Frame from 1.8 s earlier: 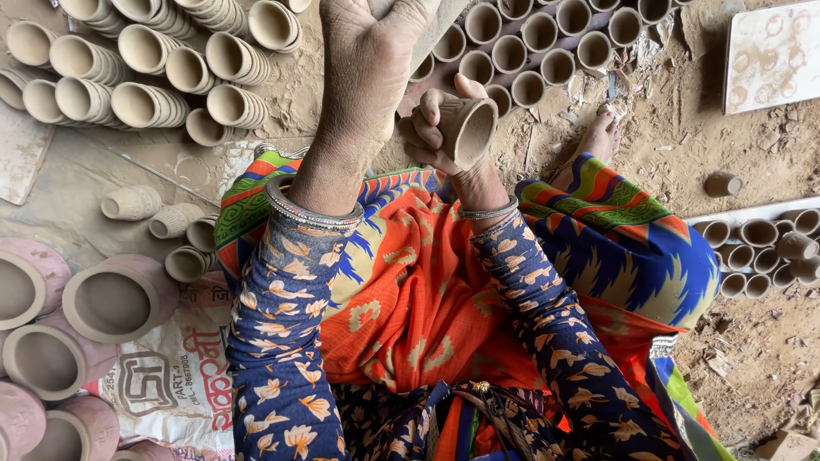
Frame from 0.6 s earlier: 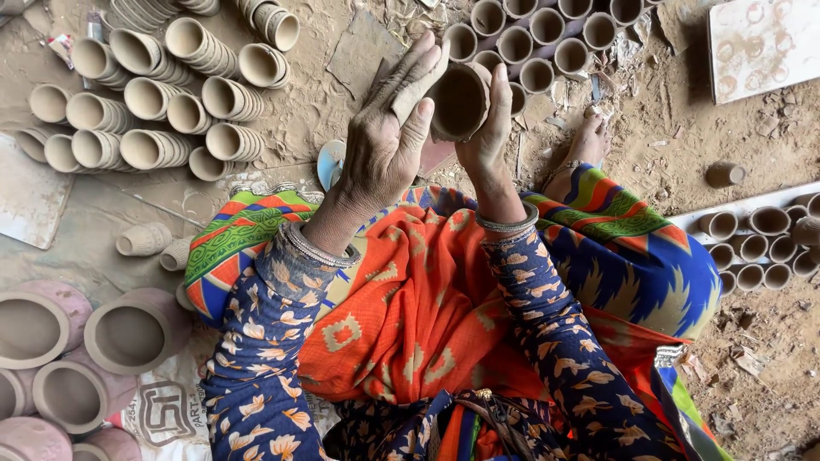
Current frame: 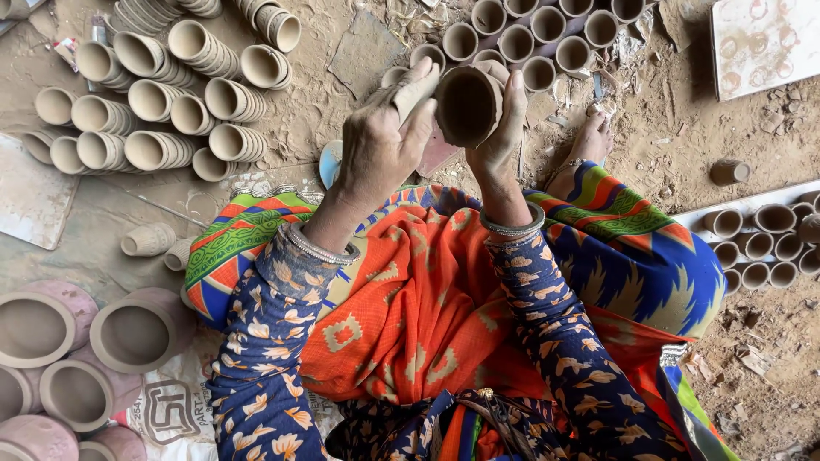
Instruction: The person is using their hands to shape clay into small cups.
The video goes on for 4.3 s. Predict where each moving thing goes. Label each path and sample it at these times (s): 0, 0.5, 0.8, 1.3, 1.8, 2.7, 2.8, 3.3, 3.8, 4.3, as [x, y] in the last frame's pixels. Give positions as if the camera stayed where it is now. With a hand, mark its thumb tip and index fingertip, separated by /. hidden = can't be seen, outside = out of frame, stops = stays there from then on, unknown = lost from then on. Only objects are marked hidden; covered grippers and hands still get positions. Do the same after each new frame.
small patterned clay cup: [470, 104] [472, 121] [474, 115] [488, 112] [473, 127] [442, 157] [439, 157] [429, 157] hidden hidden
clay-stained grey cloth: [416, 92] [427, 95] [423, 90] hidden hidden [433, 112] [432, 113] [426, 122] hidden hidden
left hand: [426, 101]/[426, 59] [445, 105]/[445, 73] [435, 80]/[441, 63] [507, 171]/[525, 107] [494, 181]/[510, 126] [438, 89]/[455, 69] [448, 105]/[464, 74] [433, 95]/[451, 69] [461, 148]/[475, 98] [432, 102]/[447, 66]
right hand: [525, 74]/[470, 74] [518, 97]/[469, 87] [530, 86]/[474, 86] [517, 90]/[496, 67] [464, 108]/[454, 98] [439, 157]/[436, 128] [457, 135]/[445, 123] [439, 138]/[435, 125] [451, 139]/[441, 128] [433, 151]/[444, 121]

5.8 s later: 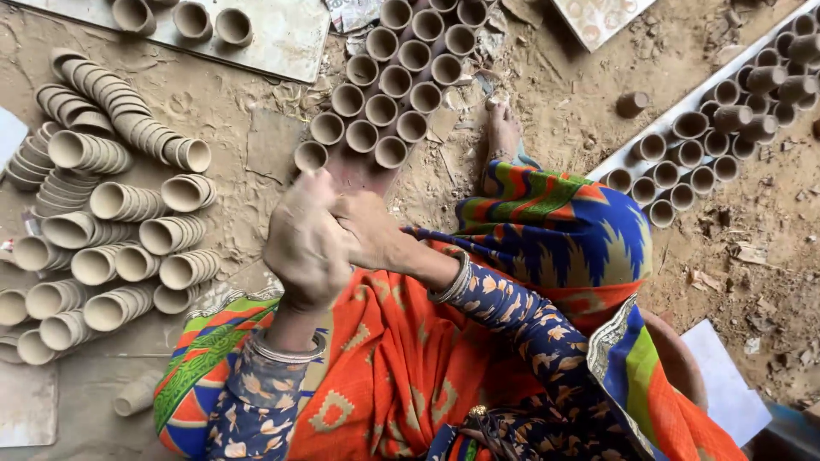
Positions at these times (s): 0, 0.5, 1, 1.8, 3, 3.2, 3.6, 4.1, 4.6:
small patterned clay cup: hidden hidden hidden [369, 213] [380, 171] [364, 186] [354, 192] [361, 183] [357, 150]
clay-stained grey cloth: hidden hidden hidden [304, 203] [285, 195] [334, 200] [313, 215] [330, 200] [351, 182]
left hand: [303, 206]/[301, 170] [282, 194]/[294, 170] [271, 181]/[276, 155] [283, 162]/[283, 143] [350, 214]/[342, 179] [369, 219]/[375, 215] [367, 211]/[364, 207] [367, 215]/[361, 212] [367, 166]/[365, 148]
right hand: [314, 235]/[301, 217] [314, 231]/[309, 214] [324, 244]/[313, 220] [368, 165]/[331, 201] [381, 141]/[357, 155] [373, 156]/[355, 172] [364, 164]/[346, 161] [354, 159]/[347, 171] [356, 123]/[325, 114]

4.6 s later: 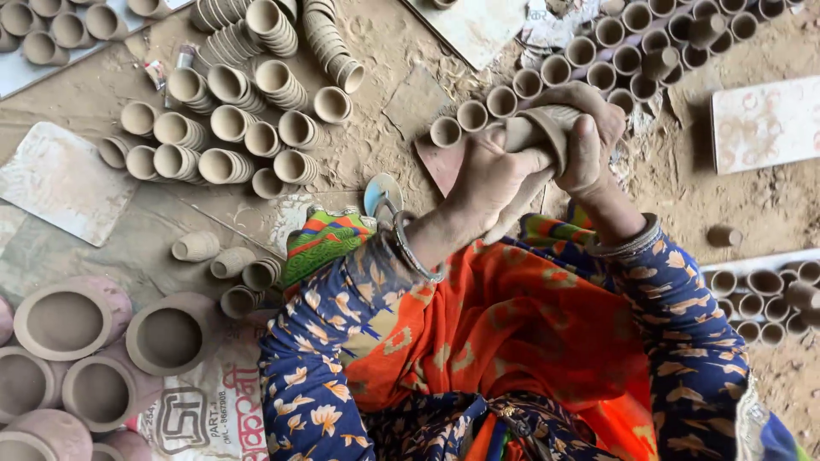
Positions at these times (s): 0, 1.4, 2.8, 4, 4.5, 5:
small patterned clay cup: [556, 136] [540, 146] [563, 153] [545, 164] [550, 149] [546, 153]
clay-stained grey cloth: [521, 160] hidden [532, 171] [523, 162] [518, 125] hidden
left hand: [544, 155]/[556, 139] [530, 176]/[530, 175] [552, 165]/[562, 159] [528, 178]/[524, 186] [535, 157]/[534, 150] [531, 182]/[539, 182]
right hand: [580, 113]/[545, 93] [550, 110]/[526, 124] [578, 124]/[538, 134] [560, 121]/[523, 144] [552, 141]/[549, 121] [535, 145]/[548, 122]

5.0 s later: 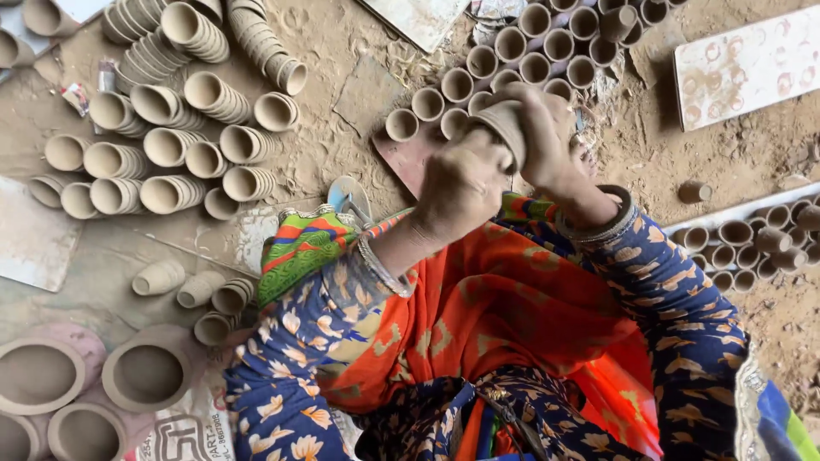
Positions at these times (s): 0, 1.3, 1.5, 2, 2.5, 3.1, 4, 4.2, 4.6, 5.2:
small patterned clay cup: [506, 132] [501, 159] [518, 166] [531, 135] [524, 125] [526, 115] hidden hidden hidden [475, 123]
clay-stained grey cloth: hidden hidden [499, 178] [425, 88] [434, 89] [482, 130] [427, 85] [446, 72] [497, 92] [423, 149]
left hand: [494, 165]/[503, 164] [495, 178]/[498, 183] [515, 187]/[524, 186] [445, 94]/[451, 78] [447, 93]/[455, 71] [480, 115]/[493, 105] [407, 45]/[439, 34] [438, 40]/[471, 27] [448, 51]/[478, 27] [405, 111]/[425, 100]
right hand: [493, 125]/[505, 98] [500, 114]/[485, 133] [522, 118]/[499, 134] [516, 95]/[490, 112] [516, 88]/[491, 128] [552, 68]/[498, 87] outside [791, 258]/[748, 242] [537, 300]/[491, 267] [503, 110]/[450, 98]

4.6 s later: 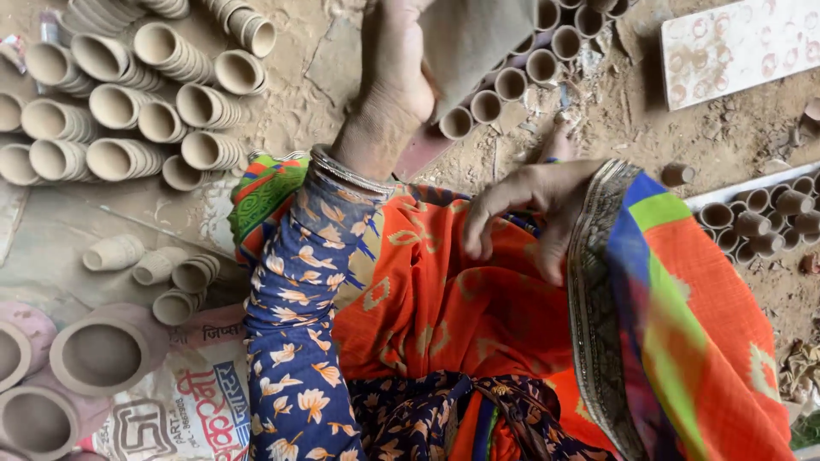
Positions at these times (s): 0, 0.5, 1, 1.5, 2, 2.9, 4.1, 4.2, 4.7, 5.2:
small patterned clay cup: hidden [453, 81] [440, 73] [446, 77] [436, 91] [444, 82] [477, 128] [472, 131] [448, 146] [431, 159]
clay-stained grey cloth: [474, 45] [402, 107] [360, 71] [388, 75] [398, 70] [409, 51] [461, 152] [441, 109] [429, 91] [376, 80]
left hand: outside [383, 65]/[403, 56] [343, 58]/[358, 36] [374, 65]/[388, 47] [392, 71]/[415, 61] [401, 61]/[428, 44] [478, 137]/[464, 83] [466, 125]/[453, 76] [450, 90]/[455, 56] [392, 66]/[402, 35]
right hand: [518, 254]/[472, 225] [480, 66]/[428, 60] [478, 74]/[434, 58] [481, 57]/[442, 56] [456, 99]/[433, 79] [449, 120]/[441, 94] [454, 155]/[454, 144] [440, 163]/[439, 154] [440, 167]/[440, 159] [445, 181]/[437, 160]

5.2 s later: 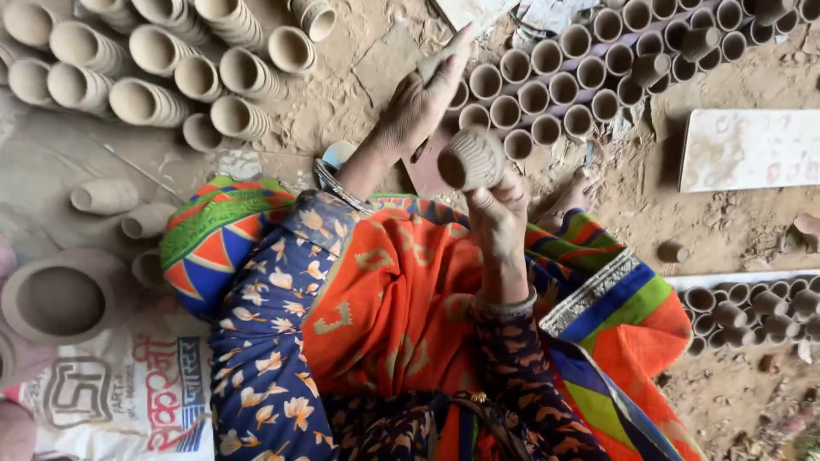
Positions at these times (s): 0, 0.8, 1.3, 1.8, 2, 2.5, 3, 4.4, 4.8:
small patterned clay cup: [471, 160] [487, 142] [454, 150] [463, 157] [468, 153] [480, 149] [483, 153] [482, 160] [511, 175]
clay-stained grey cloth: [436, 63] [466, 128] [436, 104] [451, 89] [436, 78] [454, 108] [399, 143] [456, 111] [490, 167]
left hand: [457, 53]/[474, 20] [482, 122]/[494, 84] [450, 100]/[458, 69] [465, 84]/[481, 73] [449, 78]/[462, 47] [464, 113]/[474, 89] [466, 160]/[472, 117] [438, 133]/[472, 81] [496, 193]/[515, 164]
right hand: [480, 186]/[477, 163] [470, 167]/[471, 158] [450, 173]/[452, 162] [462, 185]/[464, 172] [474, 180]/[473, 159] [465, 179]/[477, 153] [466, 181]/[473, 165] [476, 194]/[481, 171] [550, 179]/[523, 173]

